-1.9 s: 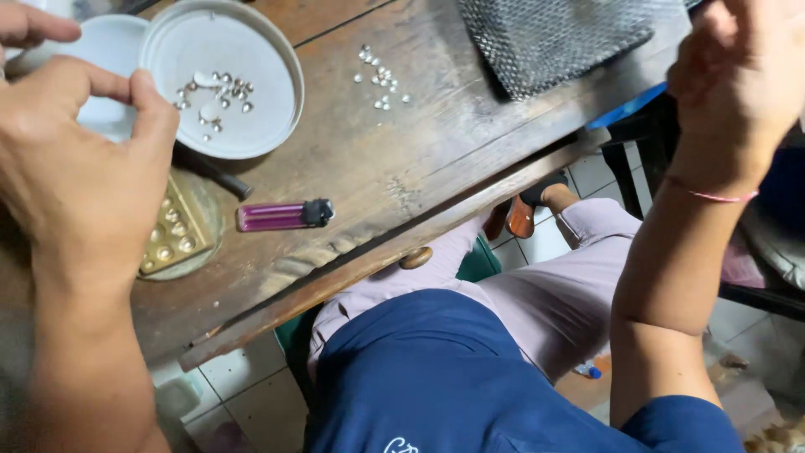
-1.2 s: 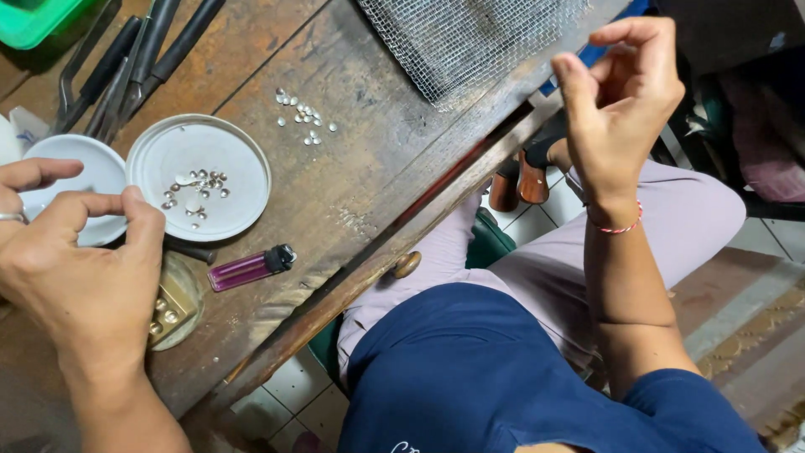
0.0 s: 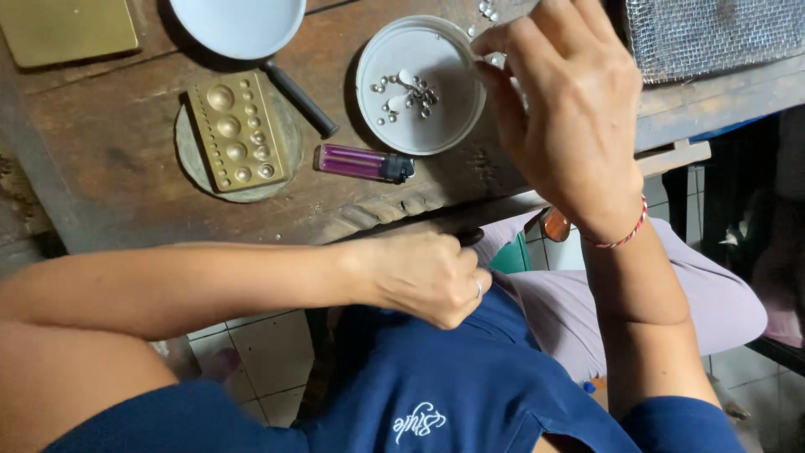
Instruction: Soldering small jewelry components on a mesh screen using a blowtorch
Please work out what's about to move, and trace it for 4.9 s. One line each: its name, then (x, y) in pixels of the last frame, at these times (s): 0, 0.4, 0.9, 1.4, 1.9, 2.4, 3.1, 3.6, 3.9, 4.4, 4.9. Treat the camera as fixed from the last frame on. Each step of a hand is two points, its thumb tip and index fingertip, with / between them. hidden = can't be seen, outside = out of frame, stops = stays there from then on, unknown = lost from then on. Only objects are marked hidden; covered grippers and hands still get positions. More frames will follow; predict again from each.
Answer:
left hand: (475, 278)/(450, 284) (433, 271)/(428, 279) (428, 261)/(431, 273) (440, 273)/(440, 267) (438, 268)/(440, 267) (430, 262)/(434, 274) (430, 289)/(419, 283) (422, 300)/(420, 286) stops
right hand: (486, 54)/(489, 54) (421, 36)/(434, 43) (410, 26)/(422, 34) (430, 31)/(438, 31) (425, 55)/(435, 59) (415, 42)/(441, 57) (568, 78)/(551, 85) (560, 100)/(547, 94) stops

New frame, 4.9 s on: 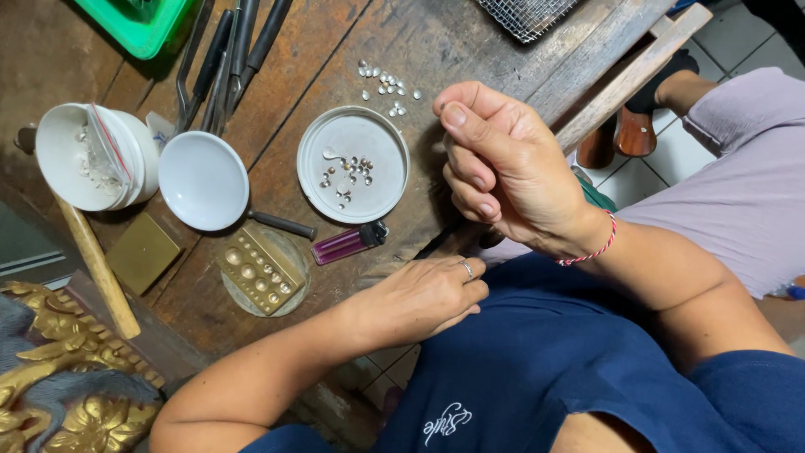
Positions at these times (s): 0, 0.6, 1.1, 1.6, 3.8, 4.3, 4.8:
left hand: (477, 310)/(469, 299) (473, 294)/(468, 290) (490, 277)/(502, 288) (493, 276)/(499, 281) (467, 294)/(468, 302) stops
right hand: (450, 111)/(440, 113) (362, 141)/(366, 146) unknown

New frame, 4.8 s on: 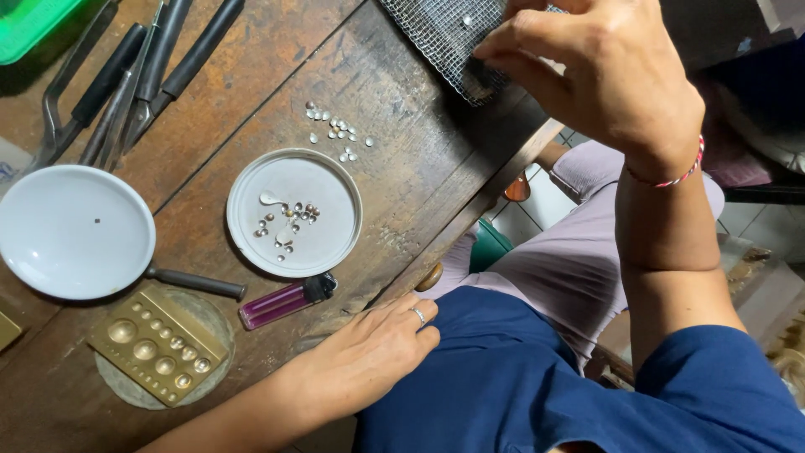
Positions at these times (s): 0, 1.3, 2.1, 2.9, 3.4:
left hand: (411, 343)/(411, 351) (412, 346)/(412, 350) (410, 344)/(411, 351) (416, 333)/(413, 334) (416, 332)/(414, 331)
right hand: (484, 52)/(492, 52) (518, 20)/(504, 14) (570, 41)/(496, 46) (302, 204)/(319, 198) (280, 204)/(319, 204)

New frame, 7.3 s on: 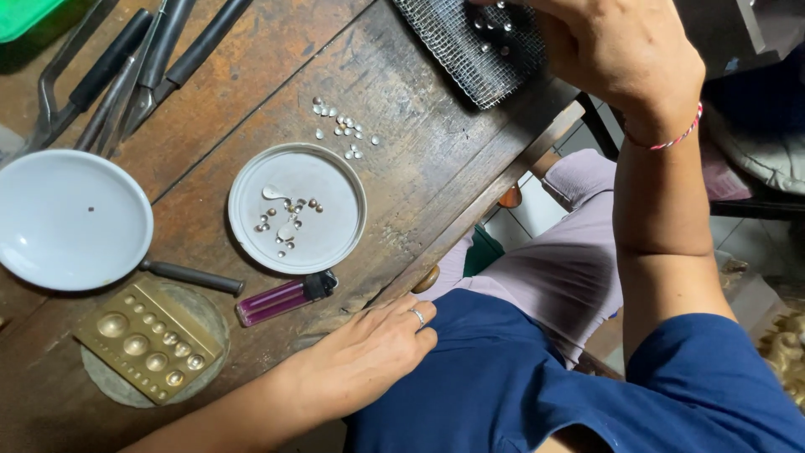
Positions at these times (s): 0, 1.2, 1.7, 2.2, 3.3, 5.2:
left hand: (404, 344)/(408, 351) (406, 348)/(411, 344) (408, 349)/(411, 354) (406, 341)/(409, 352) (416, 322)/(417, 331) (408, 343)/(405, 347)

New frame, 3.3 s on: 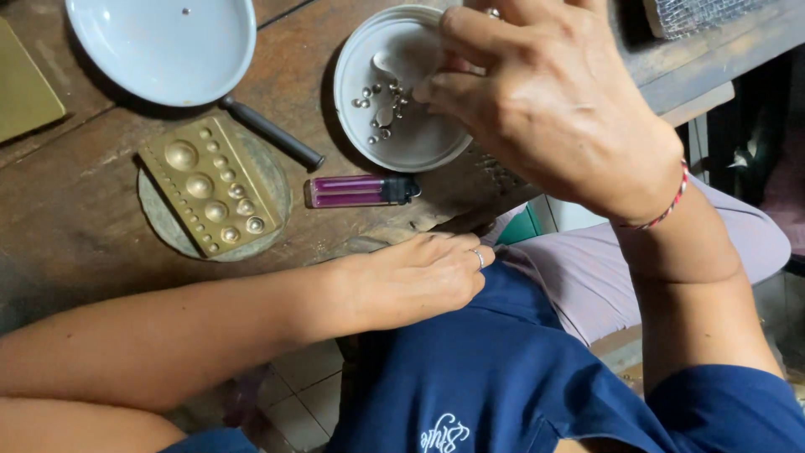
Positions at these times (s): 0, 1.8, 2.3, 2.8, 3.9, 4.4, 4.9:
left hand: (468, 278)/(463, 287) (451, 296)/(448, 299) (447, 294)/(448, 299) (439, 289)/(446, 297) (439, 294)/(446, 301) (443, 293)/(447, 301) (458, 291)/(441, 293)

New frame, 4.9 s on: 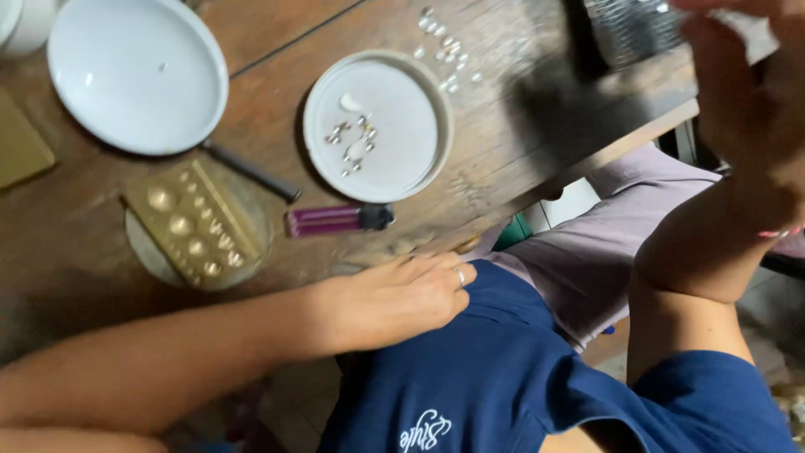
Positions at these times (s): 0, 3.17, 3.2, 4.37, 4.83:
left hand: (450, 303)/(433, 306) (431, 291)/(438, 307) (432, 292)/(438, 307) (444, 293)/(446, 294) (435, 289)/(436, 299)

